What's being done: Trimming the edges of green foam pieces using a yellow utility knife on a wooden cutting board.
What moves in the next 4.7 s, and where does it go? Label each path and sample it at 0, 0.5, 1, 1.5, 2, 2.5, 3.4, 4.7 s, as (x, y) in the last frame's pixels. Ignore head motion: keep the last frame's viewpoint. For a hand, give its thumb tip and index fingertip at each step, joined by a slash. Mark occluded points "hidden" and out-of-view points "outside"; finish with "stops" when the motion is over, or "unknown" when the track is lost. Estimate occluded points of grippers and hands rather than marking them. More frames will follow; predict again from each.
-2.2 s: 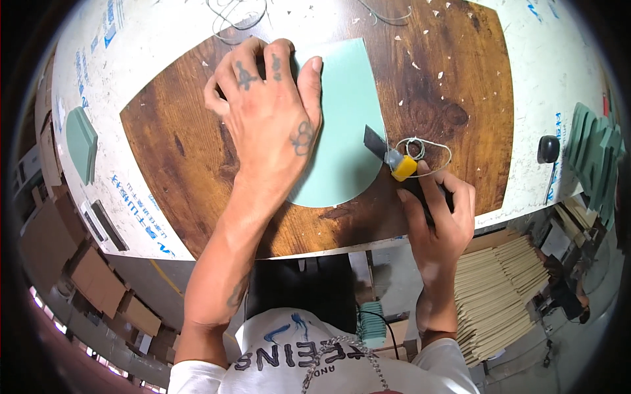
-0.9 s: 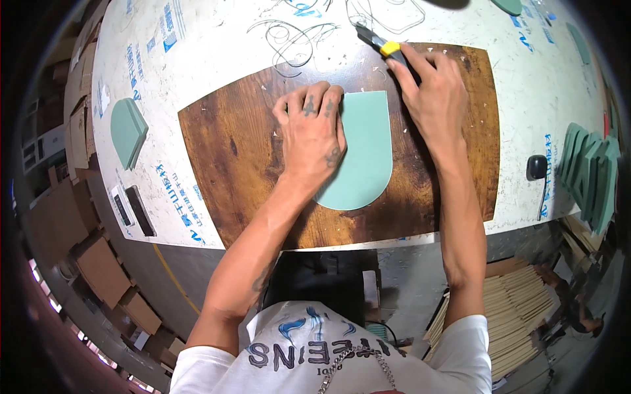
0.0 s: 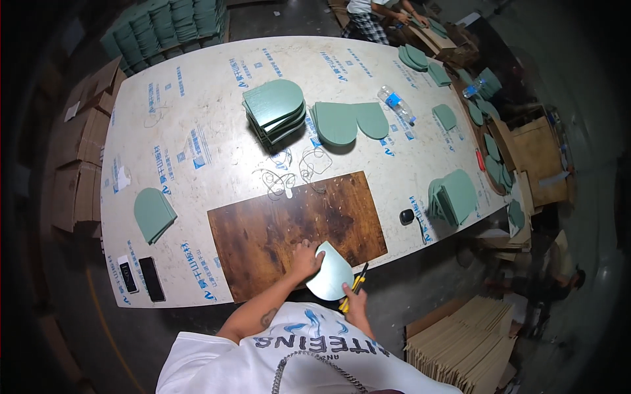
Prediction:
yellow and black utility knife: (354, 288) (404, 173) (375, 158) (346, 212) (340, 208) (343, 205) (342, 319) (306, 295)
green arch-shaped foam piece: (330, 272) (390, 148) (374, 119) (374, 119) (374, 119) (374, 119) (374, 119) hidden
green arch-shaped foam piece: (274, 99) (274, 99) (274, 99) (274, 100) (257, 121) (258, 113) (292, 210) (318, 254)
green arch-shaped foam piece: hidden hidden hidden hidden hidden hidden (254, 123) (238, 155)
left hand: (322, 253)/(317, 243) (287, 214)/(292, 221) (251, 196)/(245, 199) (288, 105)/(284, 99) (246, 137)/(237, 143) (248, 131)/(242, 137) (282, 233)/(286, 229) (331, 228)/(330, 215)
right hand: (342, 284)/(346, 284) (396, 166)/(395, 168) (369, 153)/(369, 158) (340, 212)/(336, 212) (333, 211)/(332, 210) (336, 205)/(334, 202) (344, 310)/(345, 305) (297, 300)/(312, 296)

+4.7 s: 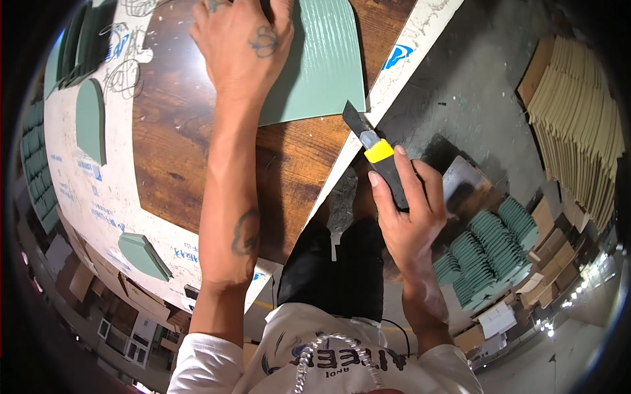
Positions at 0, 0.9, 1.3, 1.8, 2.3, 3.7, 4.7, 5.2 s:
yellow and black utility knife: (381, 156) (393, 148) (445, 88) (374, 184) (370, 181) (378, 165) (372, 169) (372, 153)
green arch-shaped foam piece: (304, 54) (309, 69) (317, 85) (307, 80) (302, 81) (300, 84) (300, 89) (290, 90)
left hand: outside outside (283, 1)/outside outside (256, 2)/outside outside outside outside
right hand: (371, 178)/(394, 151) (385, 173)/(408, 139) (429, 118)/(455, 87) (371, 208)/(388, 175) (370, 203)/(385, 171) (376, 188)/(393, 155) (368, 195)/(386, 160) (371, 176)/(388, 143)

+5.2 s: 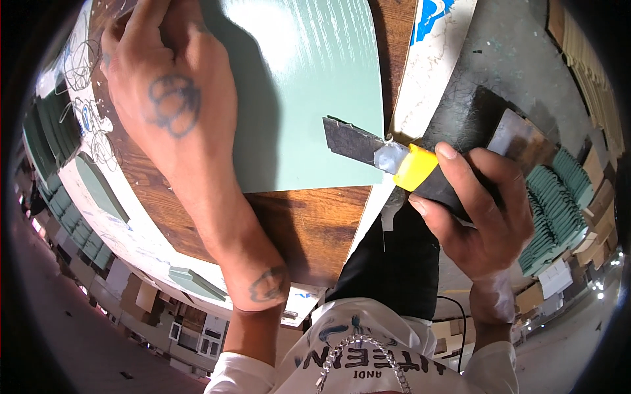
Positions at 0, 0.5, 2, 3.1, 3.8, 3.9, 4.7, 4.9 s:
yellow and black utility knife: (417, 168) (438, 113) (420, 182) (410, 188) (414, 170) stops
left hand: (146, 8)/outside outside (341, 187)/outside (344, 200)/outside (343, 189)/(274, 7) (343, 187)/(276, 6) unknown
right hand: (419, 197)/(438, 155) (438, 159)/(456, 104) (426, 212)/(443, 168) (422, 212)/(436, 173) (418, 200)/(436, 152) stops

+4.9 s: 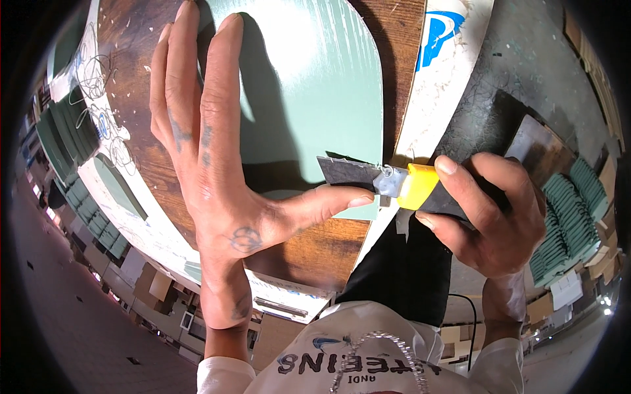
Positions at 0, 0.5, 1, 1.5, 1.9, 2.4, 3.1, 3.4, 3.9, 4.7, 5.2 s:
yellow and black utility knife: (418, 186) (418, 179) (423, 164) (426, 182) (428, 165) (431, 163) (426, 163) (430, 148) (438, 112) (452, 129) (447, 149)
green arch-shaped foam piece: (299, 105) (297, 104) (293, 96) (295, 94) (294, 99) (294, 93) (291, 96) (288, 93) (285, 85) (294, 95) (300, 102)
right hand: (424, 214)/(440, 171) (427, 207)/(444, 163) (438, 194)/(450, 143) (438, 209)/(449, 194) (443, 191)/(455, 155) (446, 191)/(446, 150) (440, 191)/(445, 158) (446, 176)/(448, 157) (455, 156)/(463, 88) (462, 172)/(474, 104) (458, 188)/(469, 123)

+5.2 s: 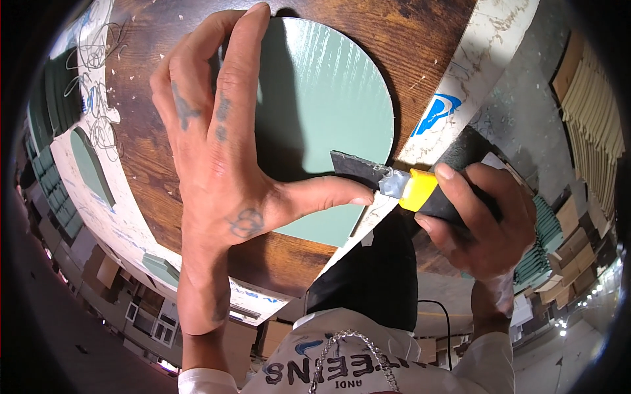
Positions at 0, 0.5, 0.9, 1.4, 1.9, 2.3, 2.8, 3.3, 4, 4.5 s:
yellow and black utility knife: (418, 190) (423, 172) (422, 168) (423, 166) (426, 152) (426, 135) (429, 128) (436, 146) (433, 117) (478, 43)
left hand: (309, 168)/(261, 22) (346, 192)/(306, 19) (325, 180)/(278, 26) (345, 174)/(267, 14) (342, 163)/(267, 13) (336, 158)/(268, 17) (353, 144)/(283, 8) (349, 157)/(272, 19) (354, 136)/(271, 11) (346, 107)/(274, 2)
right hand: (421, 221)/(441, 173) (424, 207)/(445, 157) (424, 204)/(447, 154) (435, 196)/(443, 147) (443, 184)/(451, 133) (443, 172)/(444, 114) (451, 163)/(448, 107) (464, 175)/(457, 124) (455, 149)/(451, 96) (477, 92)/(493, 29)

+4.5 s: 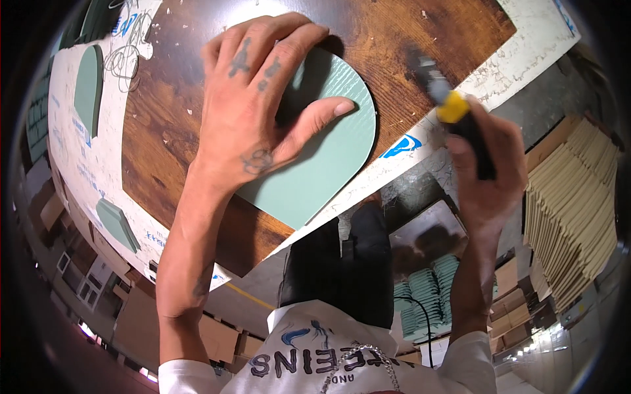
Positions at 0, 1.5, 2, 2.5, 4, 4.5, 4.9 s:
yellow and black utility knife: (453, 108) (476, 198) (468, 188) (467, 192) (400, 248) (420, 214) (458, 167)
green arch-shaped foam piece: (299, 136) (293, 147) (288, 151) (293, 148) (346, 154) (338, 155) (336, 157)
left hand: (337, 123)/(326, 29) (386, 165)/(360, 96) (390, 149)/(321, 81) (392, 127)/(318, 57) (394, 129)/(376, 60) (382, 86)/(362, 59) (393, 84)/(368, 69)
right hand: (438, 141)/(468, 102) (470, 201)/(454, 181) (459, 193)/(443, 172) (460, 190)/(442, 172) (398, 233)/(398, 215) (424, 208)/(433, 186) (433, 155)/(414, 141)

